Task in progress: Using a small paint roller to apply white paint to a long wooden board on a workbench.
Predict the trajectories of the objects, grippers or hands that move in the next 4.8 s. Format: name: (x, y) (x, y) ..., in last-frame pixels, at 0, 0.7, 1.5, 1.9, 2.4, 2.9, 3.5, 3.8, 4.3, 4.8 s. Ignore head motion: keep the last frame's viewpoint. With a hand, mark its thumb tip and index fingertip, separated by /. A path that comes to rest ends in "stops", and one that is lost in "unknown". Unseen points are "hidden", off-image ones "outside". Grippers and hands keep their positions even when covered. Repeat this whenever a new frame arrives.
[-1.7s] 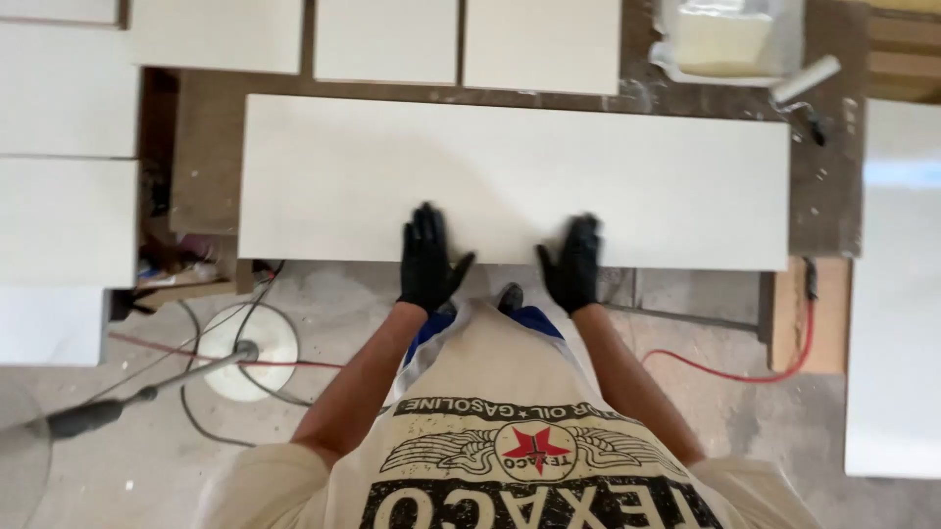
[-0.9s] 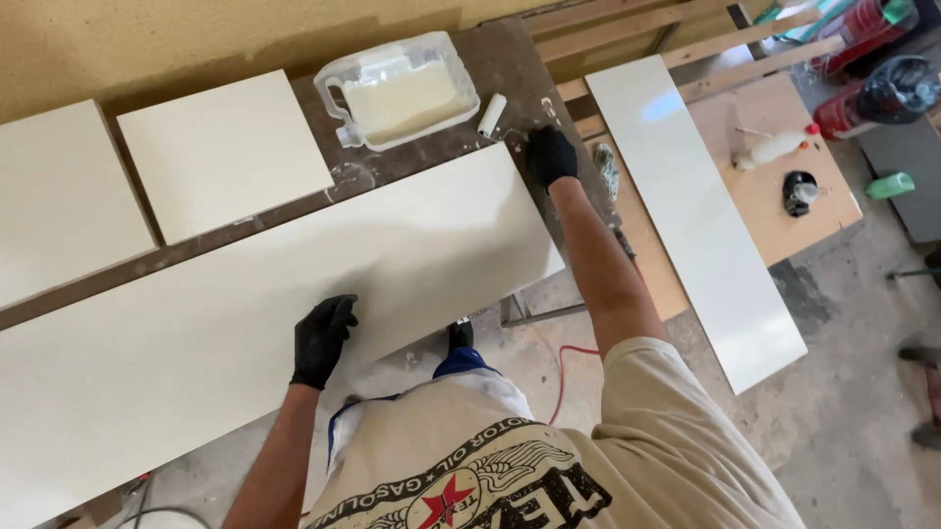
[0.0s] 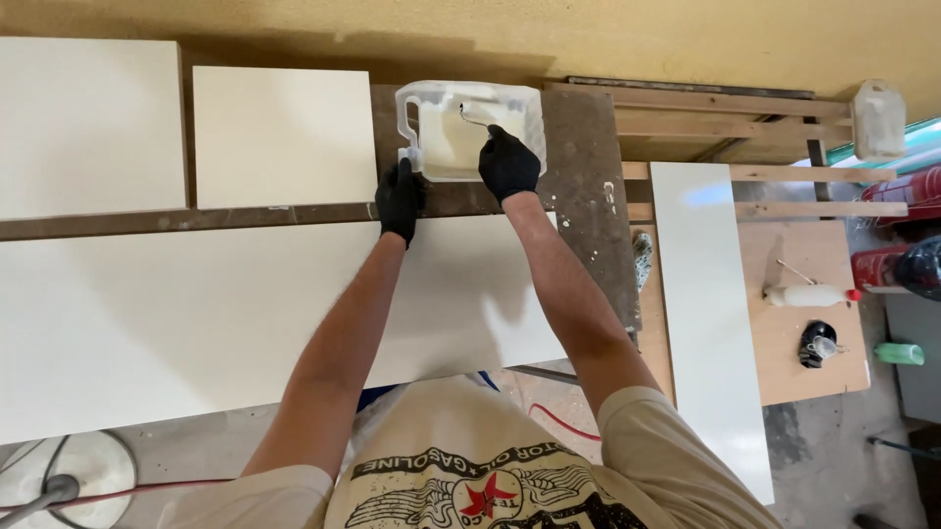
left hand: (406, 157)/(405, 165) (437, 179)/(424, 161) (442, 174)/(430, 155) (437, 174)/(427, 153) (435, 176)/(426, 156) (425, 179)/(420, 155) (434, 178)/(424, 158) (432, 179)/(425, 159) (418, 174)/(422, 156) (407, 166)/(411, 160)

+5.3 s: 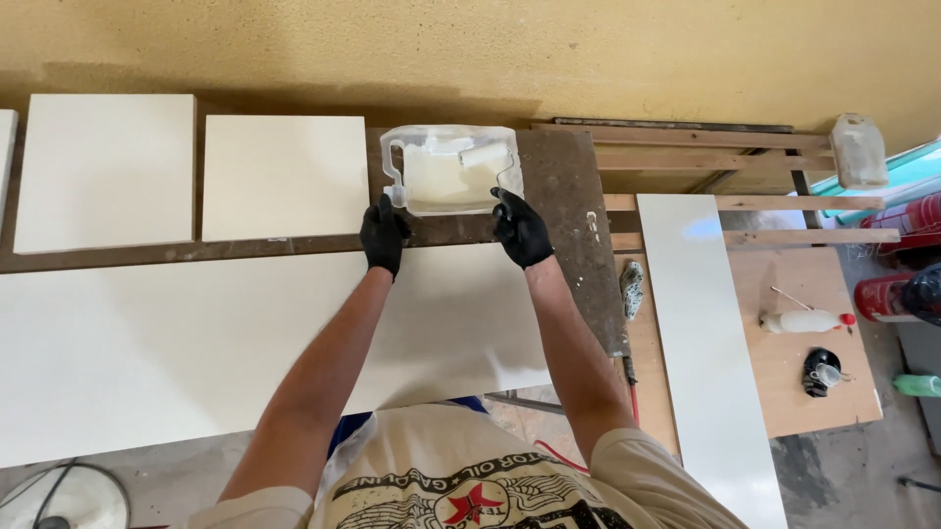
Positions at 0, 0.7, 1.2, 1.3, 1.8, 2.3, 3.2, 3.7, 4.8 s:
small white paint roller: (485, 159) (220, 323) (116, 325) (119, 320) (123, 304) outside (254, 303) (381, 317) (116, 355)
left hand: (367, 207)/(382, 202) (39, 387)/(52, 379) outside outside outside outside outside outside outside
right hand: (503, 194)/(495, 187) (271, 338)/(262, 325) (158, 338)/(149, 330) (156, 333)/(155, 324) (159, 312)/(159, 303) (37, 304)/(34, 296) (293, 304)/(281, 303) (423, 322)/(406, 314) (163, 356)/(165, 350)

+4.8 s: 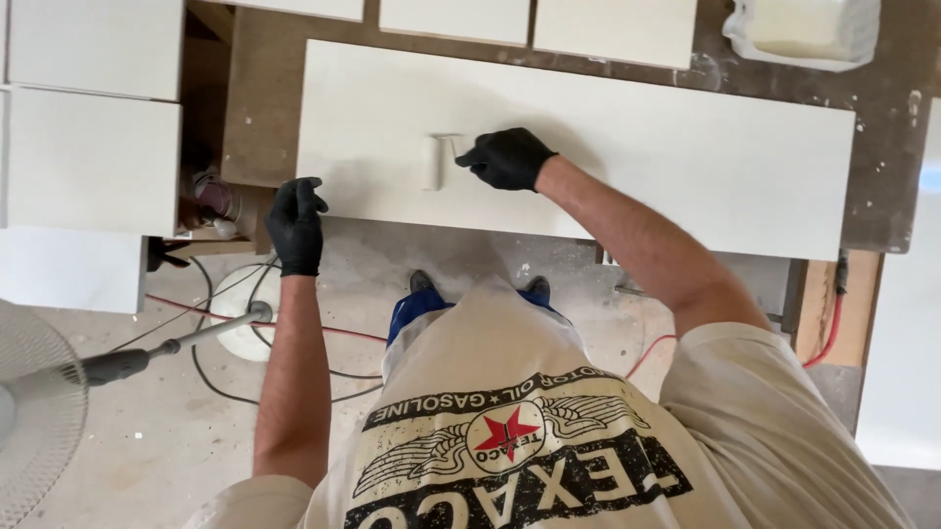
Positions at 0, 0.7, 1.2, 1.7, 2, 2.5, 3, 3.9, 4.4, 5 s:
small white paint roller: (434, 160) (768, 211) (600, 132) (759, 161) (800, 178) (729, 152) (691, 128) (496, 93) (547, 102) (336, 65)
left hand: (303, 179)/(318, 181) (414, 187)/(427, 189) (385, 194)/(400, 196) (499, 171)/(507, 175) (576, 171)/(584, 175) (594, 162)/(598, 167) (552, 203)/(559, 202) (398, 197)/(412, 194) (363, 192)/(376, 191) (283, 177)/(300, 178)
right hand: (475, 169)/(469, 165) (820, 224)/(798, 215) (641, 146)/(624, 136) (798, 166)/(811, 151) (840, 201)/(833, 190) (767, 170)/(757, 161) (726, 148)/(716, 142) (536, 92)/(517, 96) (586, 110)/(576, 107) (376, 67)/(371, 62)

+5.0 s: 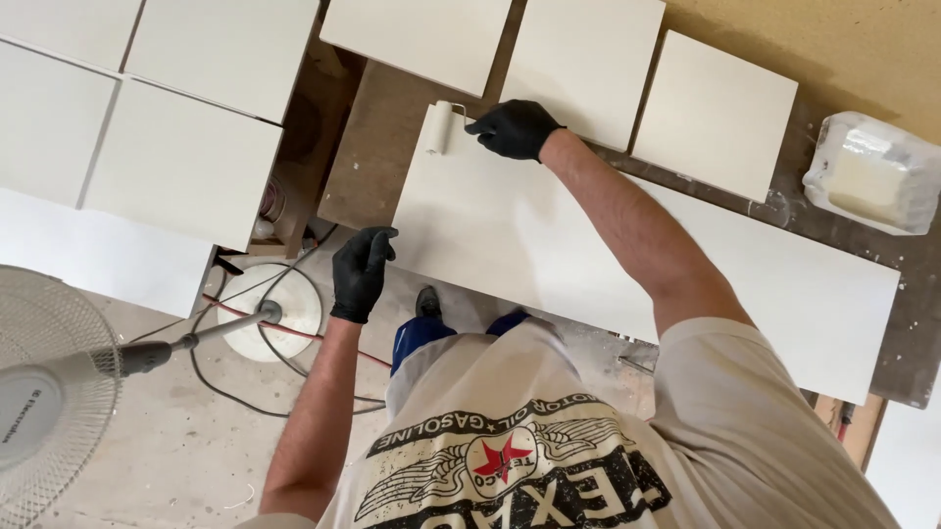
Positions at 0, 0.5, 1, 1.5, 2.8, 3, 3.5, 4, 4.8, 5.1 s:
small white paint roller: (441, 126) (568, 179) (450, 131) (453, 146) (397, 267) (407, 246) (423, 248) (413, 243) (462, 161) (428, 118)
left hand: (381, 231)/(395, 233) (364, 206)/(374, 219) (365, 144)/(372, 150) (382, 154)/(381, 144) (345, 140)/(362, 152) (345, 140)/(363, 153) (347, 142)/(365, 154) (344, 139)/(358, 155) (348, 138)/(359, 158) (353, 141)/(361, 161)
right hand: (479, 138)/(473, 130) (603, 208)/(595, 195) (447, 175)/(455, 155) (444, 189)/(448, 182) (387, 327)/(409, 290) (439, 277)/(431, 260) (458, 272)/(448, 258) (448, 265)/(436, 253) (508, 178)/(495, 182) (464, 139)/(454, 130)

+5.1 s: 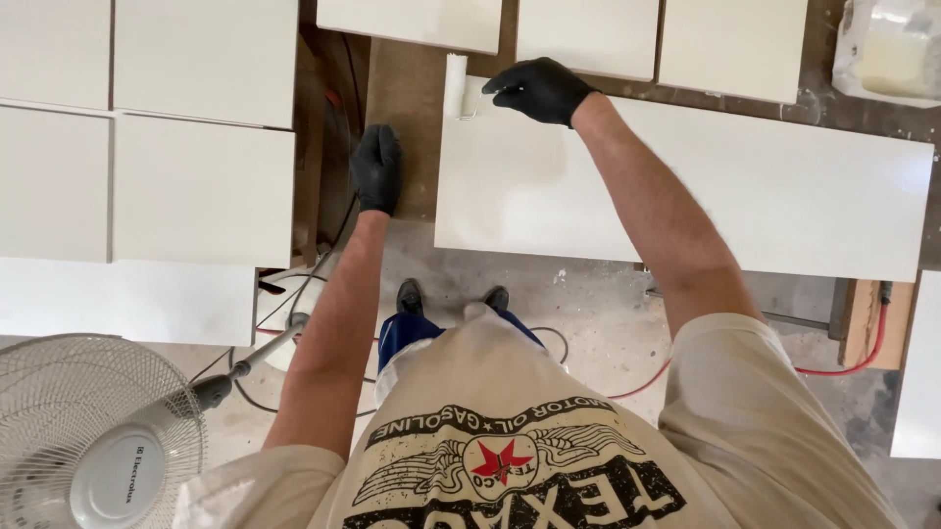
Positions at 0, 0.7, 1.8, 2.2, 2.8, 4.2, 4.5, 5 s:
small white paint roller: (457, 88) (541, 97) (660, 116) (702, 116) (518, 87) (459, 128) (633, 167) (573, 168)
left hand: (384, 130)/(394, 149) (380, 134)/(388, 156) (360, 131)/(367, 152) (457, 233)/(472, 230) (587, 296)/(596, 296) (656, 259)/(635, 240) (650, 255)/(642, 247) (649, 268)/(643, 260)
right hand: (498, 102)/(486, 95) (576, 97)/(569, 99) (700, 126)/(686, 121) (742, 125)/(725, 120) (552, 89)/(542, 86) (488, 130)/(472, 123) (664, 177)/(650, 168) (605, 175)/(590, 168)

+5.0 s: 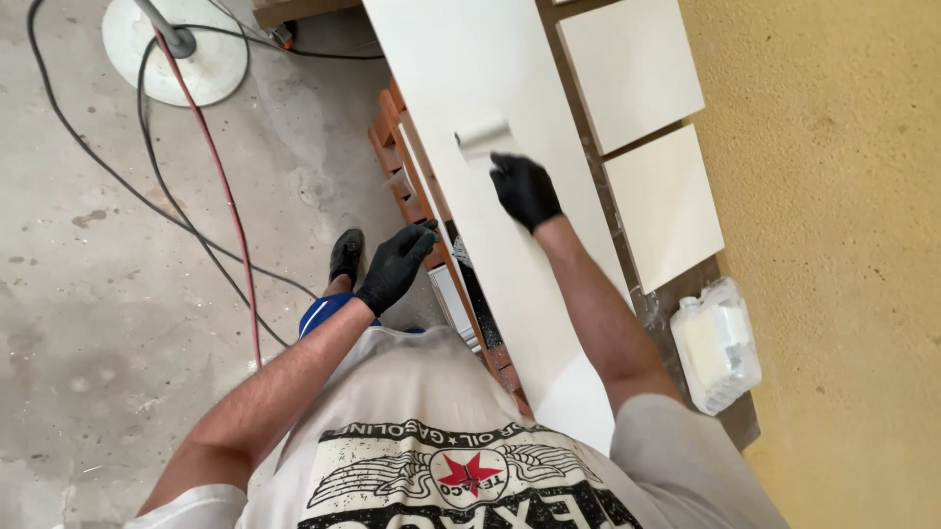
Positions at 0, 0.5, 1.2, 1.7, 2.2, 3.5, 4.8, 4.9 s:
small white paint roller: (482, 137) (461, 128) (435, 61) (498, 271) (422, 64) (393, 10) (422, 43) (452, 95)
left hand: (432, 231)/(437, 232) (426, 222)/(435, 225) (401, 216)/(410, 216) (402, 220)/(409, 221) (378, 218)/(393, 221) (379, 214)/(390, 220) (402, 240)/(413, 245) (407, 242)/(420, 250)
right hand: (492, 173)/(490, 159) (471, 166)/(471, 149) (442, 98)/(442, 83) (510, 308)/(508, 292) (434, 100)/(432, 86) (399, 53)/(399, 35) (439, 63)/(434, 51) (466, 126)/(460, 115)

